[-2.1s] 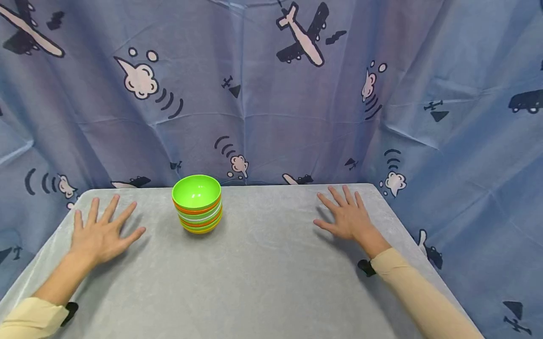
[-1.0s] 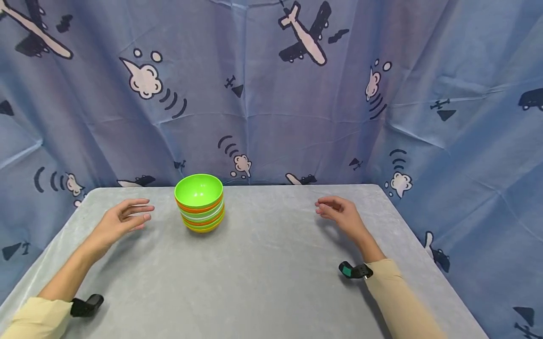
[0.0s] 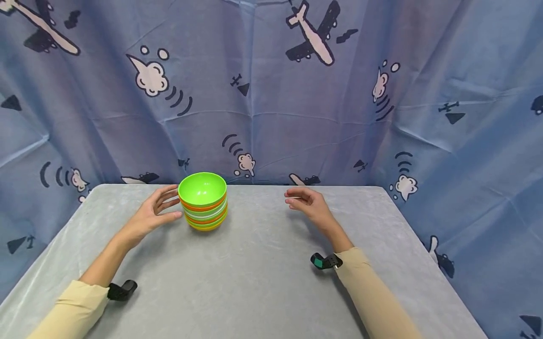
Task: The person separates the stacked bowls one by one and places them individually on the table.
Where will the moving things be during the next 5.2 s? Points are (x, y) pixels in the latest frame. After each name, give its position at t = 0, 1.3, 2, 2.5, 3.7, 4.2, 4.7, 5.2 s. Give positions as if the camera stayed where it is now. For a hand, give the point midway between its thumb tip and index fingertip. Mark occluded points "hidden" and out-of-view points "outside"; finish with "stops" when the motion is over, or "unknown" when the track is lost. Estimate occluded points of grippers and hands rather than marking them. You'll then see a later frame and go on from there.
green plastic bowl: (202, 189) (202, 189) (202, 189) (202, 189) (202, 188) (227, 169) (252, 175) (256, 186)
left hand: (189, 199) (203, 196) (201, 192) stops
right hand: (297, 197) (256, 191) (240, 188) (227, 187) (221, 186) (246, 169) (270, 176) (274, 185)

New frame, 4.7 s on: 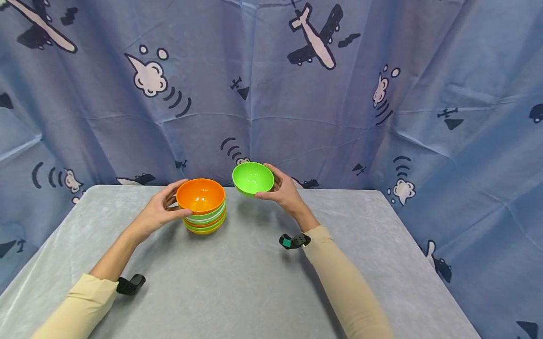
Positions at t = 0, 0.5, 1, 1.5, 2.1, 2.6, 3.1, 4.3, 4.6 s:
green plastic bowl: (253, 179) (256, 190) (256, 193) stops
right hand: (270, 179) (274, 188) (274, 192) (283, 185) (280, 181) (265, 181) (253, 183) (218, 196) (218, 194)

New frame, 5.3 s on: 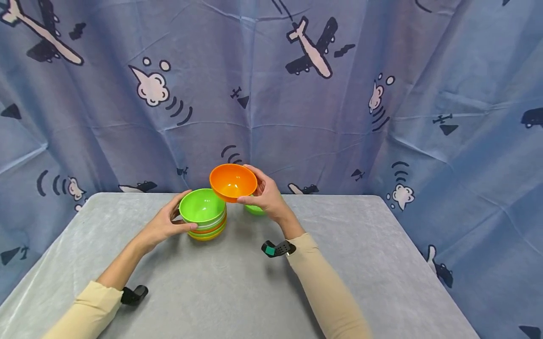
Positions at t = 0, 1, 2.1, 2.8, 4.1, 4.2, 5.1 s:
orange plastic bowl: (233, 183) (287, 188) (295, 199) stops
right hand: (250, 182) (302, 188) (310, 199) (319, 193) (265, 192) (259, 193) (231, 201)

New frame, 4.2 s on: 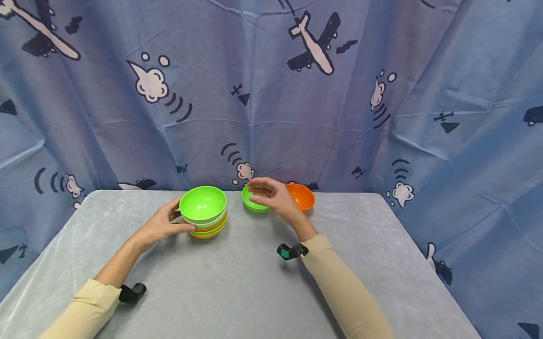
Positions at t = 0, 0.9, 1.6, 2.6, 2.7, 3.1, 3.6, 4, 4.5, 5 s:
right hand: (260, 191) (232, 199) (223, 201) (221, 201) (222, 200) (229, 193) (231, 198) stops

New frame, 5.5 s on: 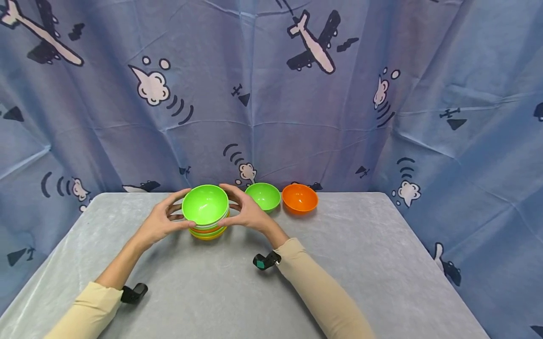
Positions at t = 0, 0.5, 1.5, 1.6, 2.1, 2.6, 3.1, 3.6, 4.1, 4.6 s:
green plastic bowl: (205, 204) (206, 205) (210, 195) (214, 192) (243, 190) (272, 194) (300, 191) (329, 190) (340, 197) (337, 201)
white plastic bowl: (206, 227) (205, 228) (201, 211) stops
right hand: (230, 203) (223, 203) (227, 194) (231, 192) (259, 189) (286, 194) (315, 193) (344, 191) (354, 199) (354, 200)

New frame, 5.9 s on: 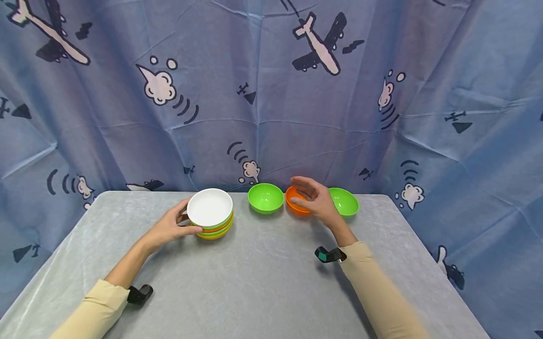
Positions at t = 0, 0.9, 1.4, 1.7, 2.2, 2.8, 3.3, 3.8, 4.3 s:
white plastic bowl: (210, 207) (210, 207) (210, 207) (210, 208) (210, 207) (217, 197) (239, 194) (263, 198) (287, 199)
right hand: (302, 189) (252, 201) (236, 204) (230, 205) (227, 205) (234, 196) (256, 193) (279, 197) (302, 199)

